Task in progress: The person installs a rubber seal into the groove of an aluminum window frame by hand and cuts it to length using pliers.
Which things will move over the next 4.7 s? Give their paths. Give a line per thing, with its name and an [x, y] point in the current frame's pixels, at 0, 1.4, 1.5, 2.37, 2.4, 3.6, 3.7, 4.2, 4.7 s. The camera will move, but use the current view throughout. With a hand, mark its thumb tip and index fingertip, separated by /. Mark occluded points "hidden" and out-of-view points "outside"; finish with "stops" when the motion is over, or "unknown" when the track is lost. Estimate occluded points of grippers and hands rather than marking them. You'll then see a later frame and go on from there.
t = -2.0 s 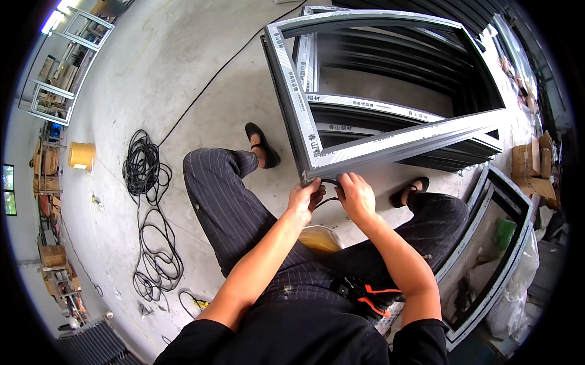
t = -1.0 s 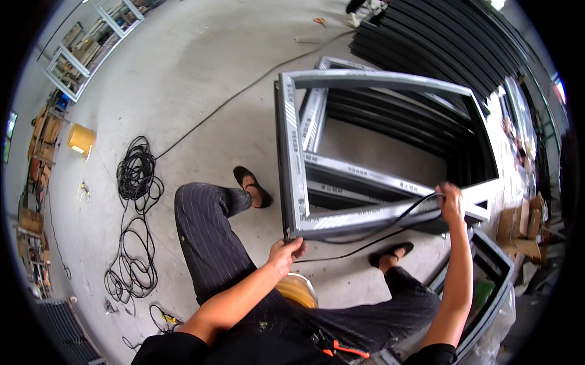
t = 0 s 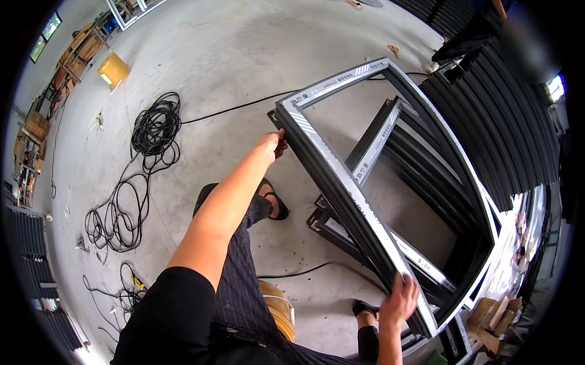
aluminum window frame with white tape: [398, 182] [395, 185] [396, 185] [410, 207] [410, 207] [396, 195] [395, 193] [397, 191] [400, 195]
black rubber seal strip: [356, 233] [381, 271] [380, 271] [396, 311] [397, 313] [375, 278] [375, 276] [372, 262] [358, 262]
left hand: [283, 129]/[284, 136] [297, 146]/[295, 155] [296, 148]/[294, 155] [357, 235]/[349, 244] [360, 240]/[352, 248] [295, 146]/[293, 156] [286, 138]/[284, 147] [290, 143]/[288, 151] [297, 118]/[295, 124]
right hand: [398, 287]/[403, 277] [459, 355]/[457, 355] [459, 354]/[456, 354] [431, 357]/[426, 355] [431, 356]/[426, 354] [432, 342]/[429, 342] [432, 341]/[430, 341] [436, 314]/[438, 313] [407, 310]/[403, 316]

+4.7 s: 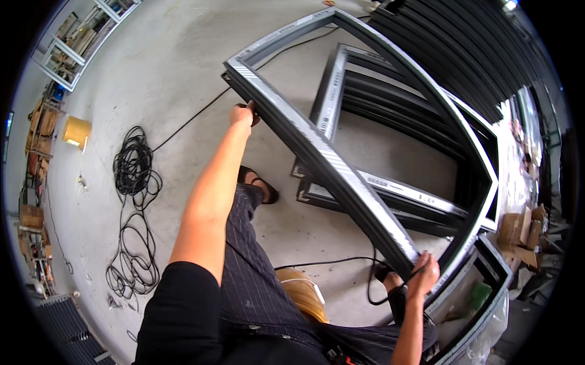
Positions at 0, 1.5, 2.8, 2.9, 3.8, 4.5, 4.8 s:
aluminum window frame with white tape: [375, 137] [394, 167] [410, 177] [410, 173] [422, 164] [416, 175] [416, 175]
black rubber seal strip: [356, 219] [404, 299] [419, 290] [419, 286] [360, 263] [316, 287] [316, 278]
left hand: [249, 100]/[249, 107] [349, 219]/[344, 218] [331, 179]/[311, 166] [343, 179]/[315, 163] [361, 129]/[354, 125] [325, 264]/[320, 261] [318, 266]/[318, 265]
right hand: [426, 253]/[425, 260] [424, 314]/[419, 317] [430, 274]/[437, 269] [424, 268]/[432, 265] [382, 248]/[380, 259] [315, 314]/[320, 308] [318, 324]/[322, 315]

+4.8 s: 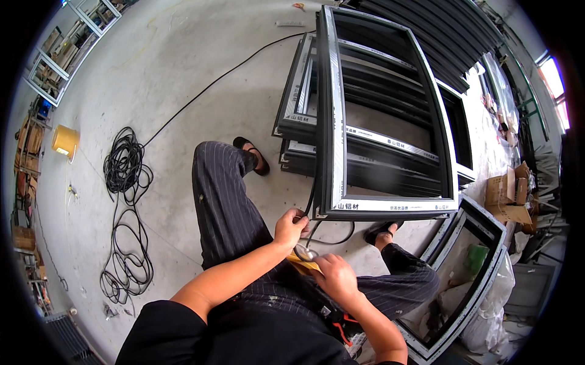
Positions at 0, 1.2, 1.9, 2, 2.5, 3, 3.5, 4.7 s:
orange-handled pliers: [340, 324] [348, 255] [336, 239] [336, 239] [335, 237] [334, 237] [355, 285] [341, 318]
left hand: [306, 218]/[306, 217] [313, 225]/[314, 228] [313, 227]/[311, 229] [313, 227]/[311, 228] [310, 228]/[310, 227] [310, 227]/[309, 227] [311, 227]/[310, 229] [316, 164]/[313, 172]
right hand: [315, 272]/[318, 261] [336, 259]/[341, 249] [332, 244]/[335, 236] [332, 244]/[334, 236] [334, 241]/[333, 231] [335, 239]/[334, 231] [353, 290]/[359, 277] [313, 253]/[310, 255]

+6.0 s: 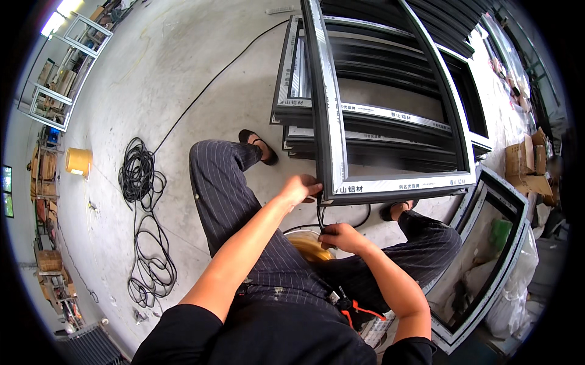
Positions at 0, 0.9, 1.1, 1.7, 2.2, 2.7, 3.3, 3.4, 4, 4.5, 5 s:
aluminum window frame with white tape: [389, 96] [388, 95] [389, 98] [388, 98] [388, 100] [389, 98] [370, 89] [369, 88] [374, 93] [368, 82] [368, 82]
black rubber seal strip: [320, 214] [330, 211] [333, 207] [331, 209] [332, 209] [333, 210] [351, 188] [353, 187] [358, 179] [382, 182] [326, 216]
left hand: [321, 182]/[319, 186] [321, 200]/[319, 201] [319, 200]/[320, 201] [321, 196]/[316, 198] [323, 200]/[319, 201] [330, 203]/[328, 204] [276, 164]/[276, 167] [272, 160]/[272, 164] [265, 159]/[266, 162] [274, 167]/[275, 173] [390, 250]/[395, 239]
right hand: [321, 237]/[322, 241] [336, 217]/[340, 216] [340, 209]/[345, 208] [340, 210]/[345, 209] [340, 209]/[345, 209] [340, 208]/[345, 210] [420, 214]/[420, 213] [426, 212]/[425, 211] [421, 194]/[422, 192] [422, 205]/[423, 201] [403, 250]/[401, 243]

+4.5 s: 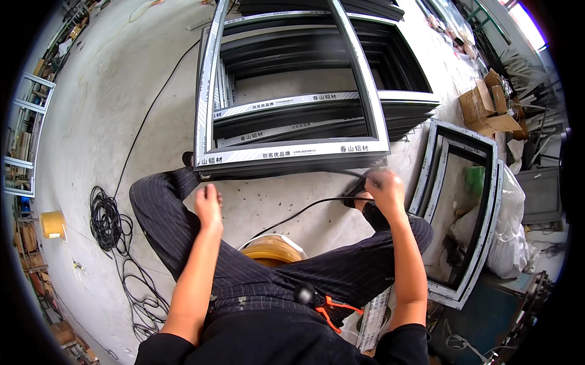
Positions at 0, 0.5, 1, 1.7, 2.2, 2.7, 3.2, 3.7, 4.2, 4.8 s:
black rubber seal strip: [320, 171] [262, 222] [246, 223] [240, 215] [232, 204] [233, 205] [235, 203] [229, 192] [229, 193] [246, 199]
orange-handled pliers: [326, 307] [326, 307] [326, 307] [307, 268] [306, 240] [304, 236] [305, 232] [329, 216] [311, 235] [326, 317]
left hand: [212, 184]/[215, 190] [337, 241]/[338, 228] [303, 228]/[297, 225] [290, 229]/[287, 224] [277, 230]/[272, 226] [281, 228]/[273, 226] [283, 226]/[277, 223] [275, 216]/[269, 212] [271, 208]/[269, 205] [308, 205]/[306, 198]
right hand: [370, 182]/[370, 178] [353, 236]/[349, 230] [331, 270]/[342, 256] [296, 275]/[289, 259] [290, 248]/[293, 236] [298, 242]/[307, 238] [302, 239]/[308, 235] [316, 222]/[321, 216] [299, 240]/[293, 227] [324, 307]/[326, 284]

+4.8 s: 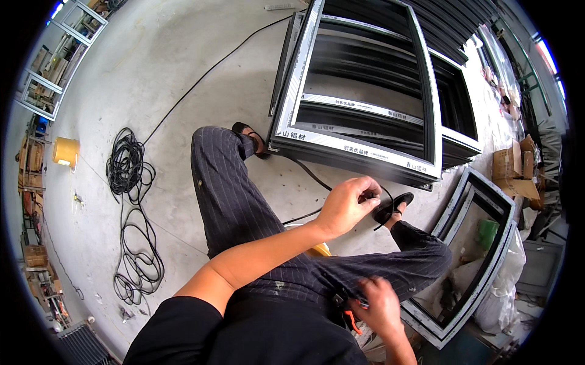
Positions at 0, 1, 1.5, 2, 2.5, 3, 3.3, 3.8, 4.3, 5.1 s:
aluminum window frame with white tape: [361, 87] [368, 86] [369, 85] [375, 90] [379, 91] [378, 90] [382, 93] [384, 98] stops
black rubber seal strip: [320, 181] [344, 173] [350, 173] [361, 175] [366, 176] [369, 175] [374, 176] [380, 178] stops
left hand: [377, 201]/[376, 194] [277, 153]/[276, 153] [298, 158]/[297, 159] [322, 164]/[320, 164] [336, 167]/[332, 165] [352, 170]/[347, 168] [363, 174]/[360, 174] [372, 177]/[368, 176] [384, 177]/[379, 179] [369, 133]/[365, 131]
right hand: [353, 302]/[362, 281] [400, 185]/[398, 183] [403, 185]/[401, 185] [402, 186]/[401, 186] [401, 184]/[401, 184] [402, 182]/[402, 182] [405, 183]/[404, 183] [405, 184]/[399, 188] [399, 182]/[394, 187] [397, 181]/[394, 185]

